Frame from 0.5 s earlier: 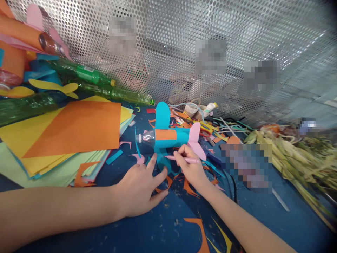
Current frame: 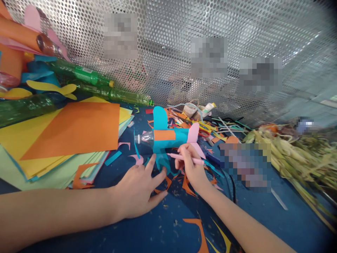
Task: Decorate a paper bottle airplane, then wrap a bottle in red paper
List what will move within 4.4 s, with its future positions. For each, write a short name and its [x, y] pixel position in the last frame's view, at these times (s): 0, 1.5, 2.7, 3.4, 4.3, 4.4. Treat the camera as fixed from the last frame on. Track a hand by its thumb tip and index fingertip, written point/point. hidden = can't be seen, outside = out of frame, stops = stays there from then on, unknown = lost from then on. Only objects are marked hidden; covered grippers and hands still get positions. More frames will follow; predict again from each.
right hand: [181, 147]/[180, 155] [172, 153]/[178, 159] stops

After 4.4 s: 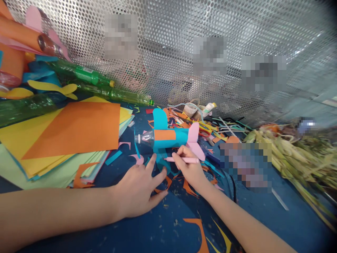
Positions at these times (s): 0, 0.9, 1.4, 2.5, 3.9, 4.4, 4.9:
bottle airplane with blue wings and pink tail: [169, 139] [169, 139] [169, 139] [169, 139] [162, 135] stops
pink pen: [183, 160] [184, 159] [184, 159] [213, 174] [206, 142] stops
curved teal paper scrap: hidden hidden hidden [162, 185] hidden [177, 193] [177, 193]
left hand: [165, 190]/[166, 169] [164, 190]/[166, 169] [165, 190]/[166, 169] [164, 205]/[173, 196] [168, 230]/[192, 235] [184, 174]/[175, 159] [180, 226]/[181, 180]
right hand: [173, 153]/[179, 161] [175, 152]/[182, 160] [175, 152]/[181, 160] [208, 167]/[209, 164] [196, 139]/[199, 141] stops

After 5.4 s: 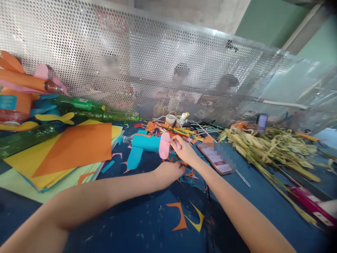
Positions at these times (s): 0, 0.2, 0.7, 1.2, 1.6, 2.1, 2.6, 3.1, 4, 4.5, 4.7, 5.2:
bottle airplane with blue wings and pink tail: [147, 143] [146, 143] [147, 142] [145, 143] [146, 150] [146, 150] [146, 149] [146, 147] stops
pink pen: [177, 144] [180, 143] [184, 140] [184, 165] [180, 177] [180, 169] [178, 169] [181, 166] [179, 165] [176, 162] [176, 162] [179, 163]
left hand: [176, 172]/[181, 170] [193, 177]/[185, 164] [159, 168]/[153, 169] [159, 157]/[163, 154] [159, 171]/[165, 172] [157, 174]/[163, 170] [160, 168]/[157, 163] [161, 160]/[158, 161] [165, 158]/[165, 155] [163, 162]/[165, 157] stops
right hand: [171, 142]/[172, 143] [173, 141]/[173, 143] [178, 135]/[176, 137] [175, 157]/[175, 160] [175, 168]/[166, 170] [181, 160]/[170, 162] [170, 163]/[170, 164] [174, 160]/[172, 161] [175, 160]/[173, 161] [171, 159]/[171, 161] [172, 159]/[173, 162] [174, 159]/[175, 163]

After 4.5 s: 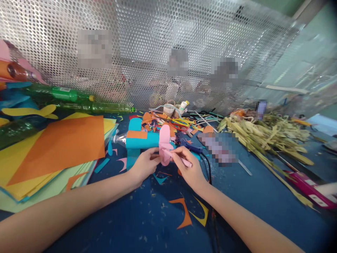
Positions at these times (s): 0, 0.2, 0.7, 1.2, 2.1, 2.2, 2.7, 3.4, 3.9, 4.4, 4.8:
right hand: [173, 154]/[173, 156] [174, 154]/[175, 157] [177, 154]/[177, 158] [174, 157]/[175, 162] [178, 156]/[179, 161] [179, 156]/[180, 162] [174, 154]/[174, 158] [177, 153]/[175, 153] [175, 153]/[175, 156] stops

